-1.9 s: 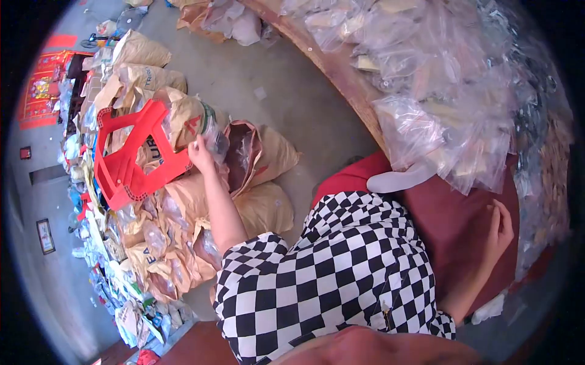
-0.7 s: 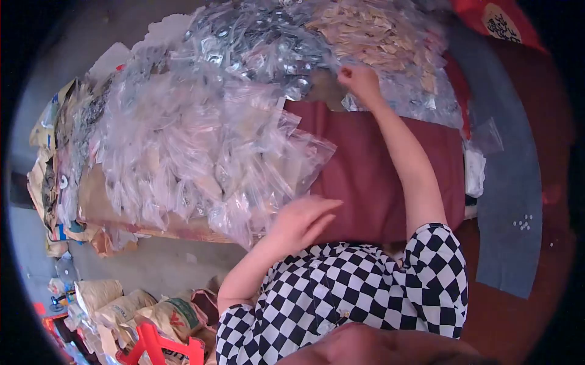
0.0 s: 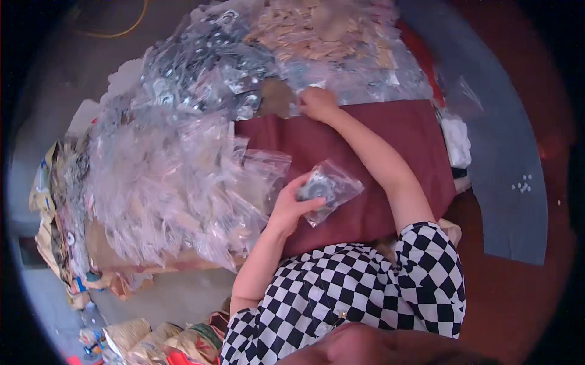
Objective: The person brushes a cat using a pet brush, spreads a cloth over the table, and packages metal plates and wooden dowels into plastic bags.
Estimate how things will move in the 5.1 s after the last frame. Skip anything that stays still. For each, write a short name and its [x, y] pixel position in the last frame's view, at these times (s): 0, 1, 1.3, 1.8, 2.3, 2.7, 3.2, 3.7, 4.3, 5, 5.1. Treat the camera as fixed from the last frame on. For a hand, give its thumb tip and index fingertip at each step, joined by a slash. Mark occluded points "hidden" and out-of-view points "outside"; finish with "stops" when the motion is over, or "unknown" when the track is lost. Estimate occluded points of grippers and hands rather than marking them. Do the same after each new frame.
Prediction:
small bag of metal plates: [327, 190] [321, 187] [321, 185] [319, 183] [319, 182] [319, 180] [313, 179] [337, 176] [345, 167] [309, 162] [280, 177]
small bag of wooden dowels: hidden hidden hidden [397, 52] [362, 125] [361, 129] [319, 177] [339, 170] [348, 159] [312, 170] [284, 182]
large clear zip bag with parts: [263, 178] [263, 178] [263, 178] [263, 178] [263, 178] [263, 178] [263, 178] [264, 181] [279, 210] [287, 202] [285, 199]
left hand: [325, 199]/[320, 179] [315, 185]/[309, 164] [312, 182]/[304, 162] [309, 181]/[308, 174] [310, 179]/[309, 175] [310, 177]/[303, 161] [307, 177]/[308, 171] [234, 184]/[241, 168] [248, 214]/[252, 212] [279, 217]/[283, 209] [281, 222]/[286, 214]
right hand: [302, 106]/[305, 103] [405, 67]/[407, 69] [397, 76]/[395, 75] [400, 56]/[398, 54] [421, 72]/[423, 72] [370, 128]/[364, 119] [324, 169]/[327, 156] [343, 167]/[338, 156] [358, 150]/[355, 144] [325, 149]/[321, 135] [299, 162]/[295, 145]

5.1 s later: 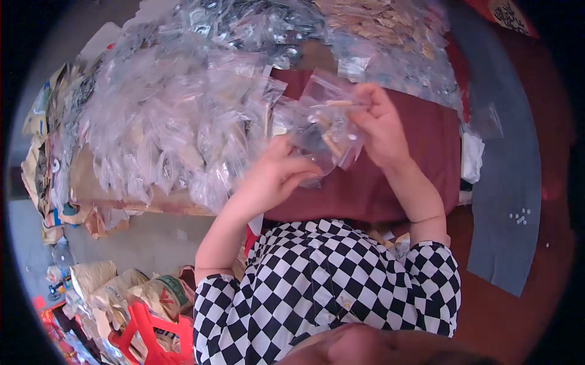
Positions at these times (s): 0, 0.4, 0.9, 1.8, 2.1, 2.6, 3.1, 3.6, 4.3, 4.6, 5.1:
small bag of metal plates: [327, 123] [318, 154] hidden hidden hidden hidden hidden hidden hidden hidden hidden
small bag of wooden dowels: [336, 128] [322, 156] hidden hidden hidden hidden hidden hidden hidden hidden hidden
large clear zip bag with parts: [309, 157] [311, 156] [305, 147] [299, 161] [296, 172] [291, 174] [288, 173] [296, 167] [296, 171] [300, 172] [306, 176]
left hand: [306, 178]/[314, 170] [300, 176]/[310, 169] [292, 159]/[300, 151] [284, 177]/[294, 171] [285, 195]/[295, 191] [273, 191]/[284, 186] [270, 199]/[280, 190] [289, 195]/[288, 171] [290, 189]/[284, 178] [294, 175]/[291, 151] [294, 178]/[294, 172]
right hand: [354, 113]/[355, 95] [331, 138]/[325, 136] [315, 142]/[294, 117] [315, 184]/[292, 158] [311, 191]/[301, 185] [306, 189]/[286, 171] [304, 191]/[286, 181] [313, 174]/[311, 170] [305, 174]/[309, 169] [310, 175]/[310, 173] [320, 180]/[319, 175]

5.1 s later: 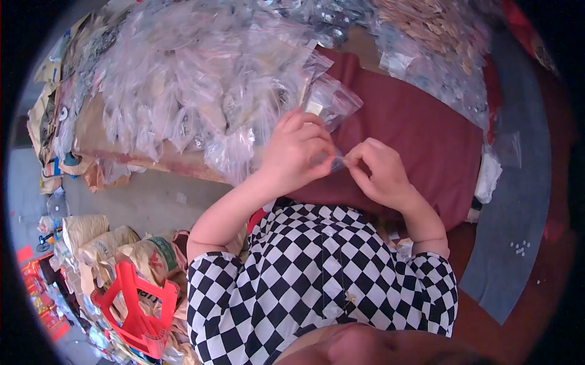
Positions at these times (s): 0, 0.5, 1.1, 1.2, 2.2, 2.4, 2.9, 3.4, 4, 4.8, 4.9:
large clear zip bag with parts: [331, 160] [321, 154] [334, 155] [336, 155] [185, 240] [175, 230] [196, 190] stops
small bag of metal plates: hidden hidden hidden hidden hidden hidden hidden hidden [347, 22] [372, 151] [368, 147]
left hand: [326, 159]/[328, 152] [306, 163]/[305, 143] [319, 163]/[317, 154] [320, 161]/[317, 157] [173, 258]/[171, 250] [167, 275]/[168, 274] [168, 264]/[169, 259] [200, 137]/[203, 135] [355, 143]/[356, 134] [369, 150]/[377, 143] [369, 150]/[377, 143]
right hand: [353, 166]/[353, 161] [347, 162]/[345, 150] [336, 159]/[341, 154] [339, 160]/[344, 154] [363, 131]/[362, 130] [348, 130]/[348, 131] [359, 121]/[358, 117] [388, 109]/[389, 99] [351, 24]/[350, 17] [402, 57]/[403, 53] [415, 54]/[414, 54]

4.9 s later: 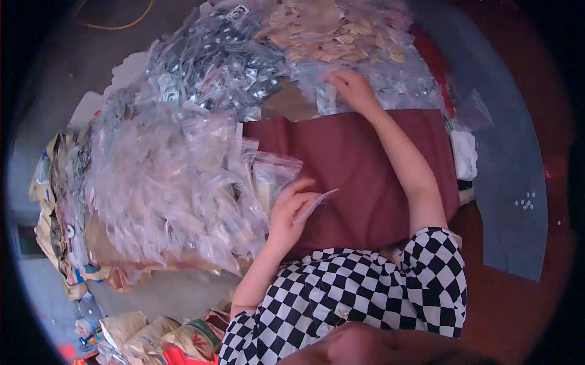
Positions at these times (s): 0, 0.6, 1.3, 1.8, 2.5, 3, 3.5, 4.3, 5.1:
small bag of metal plates: [314, 205] [328, 211] [324, 203] [325, 205] [325, 204] [324, 209] [316, 210] [316, 221] [353, 177]
small bag of wooden dowels: hidden hidden hidden [401, 61] [395, 56] [390, 91] [318, 207] [320, 218] [361, 173]
large clear zip bag with parts: [272, 179] [272, 179] [272, 179] [272, 179] [272, 179] [272, 179] [272, 179] [272, 179] [270, 199]
left hand: [316, 207]/[320, 198] [318, 201]/[309, 176] [312, 194]/[289, 172] [310, 196]/[305, 181] [310, 192]/[300, 173] [309, 189]/[314, 184] [296, 197]/[296, 192] [326, 228]/[318, 210] [255, 185]/[257, 181]
right hand: [328, 86]/[329, 84] [412, 83]/[411, 68] [416, 60]/[414, 58] [404, 60]/[408, 55] [397, 57]/[401, 55] [399, 97]/[399, 84] [326, 203]/[321, 194] [321, 211]/[317, 194] [364, 176]/[364, 167]

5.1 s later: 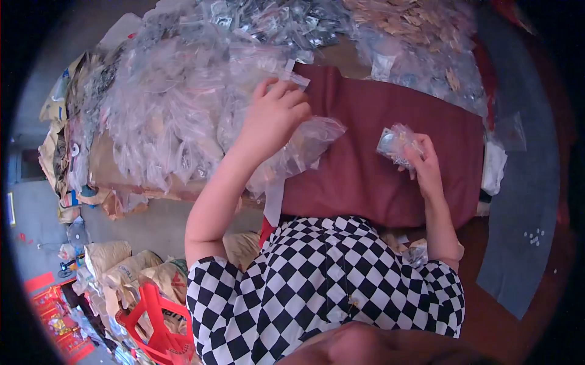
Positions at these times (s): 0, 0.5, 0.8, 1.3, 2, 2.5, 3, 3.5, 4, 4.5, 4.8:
small bag of metal plates: [395, 146] [385, 126] [345, 130] hidden hidden hidden hidden hidden hidden hidden hidden
small bag of wooden dowels: [404, 144] [397, 124] [361, 127] hidden hidden hidden hidden hidden hidden hidden hidden
left hand: [300, 119]/[303, 114] [295, 152]/[303, 149] [294, 169]/[303, 159] [306, 169]/[317, 161] [305, 171]/[318, 163] [299, 168]/[305, 160] [286, 161]/[294, 151] [293, 151]/[289, 147] [324, 144]/[321, 135] [301, 130]/[299, 125] [301, 130]/[295, 122]
right hand: [407, 147]/[407, 140] [396, 127]/[400, 116] [359, 129]/[363, 108] [324, 148]/[318, 135] [325, 151]/[319, 146] [332, 165]/[323, 151] [334, 144]/[331, 137] [334, 143]/[334, 141] [341, 141]/[342, 132] [346, 147]/[349, 139] [333, 133]/[331, 120]

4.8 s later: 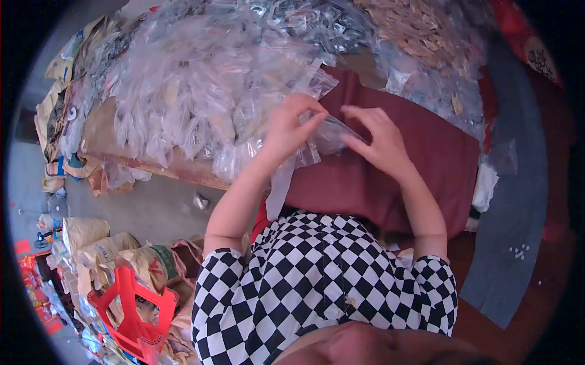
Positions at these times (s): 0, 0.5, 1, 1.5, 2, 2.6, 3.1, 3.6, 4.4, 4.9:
large clear zip bag with parts: [329, 135] [290, 197] [189, 277] hidden hidden hidden hidden hidden hidden hidden
small bag of metal plates: hidden hidden hidden hidden [347, 55] [370, 69] [377, 156] [394, 162] [366, 155] [367, 156]
left hand: [324, 122]/[320, 114] [285, 179]/[286, 176] [176, 288]/[177, 285] [175, 255]/[172, 255] [249, 173]/[247, 161] [361, 136]/[344, 107] [372, 164]/[376, 157] [389, 166]/[393, 164] [364, 149]/[364, 146] [361, 144]/[365, 143]
right hand: [356, 129]/[357, 116] [320, 181]/[315, 176] [348, 142]/[345, 141] [353, 136]/[351, 125] [355, 64]/[355, 48] [384, 67]/[377, 65] [444, 103]/[445, 97] [423, 150]/[417, 141] [474, 94]/[475, 95] [476, 105]/[480, 107]

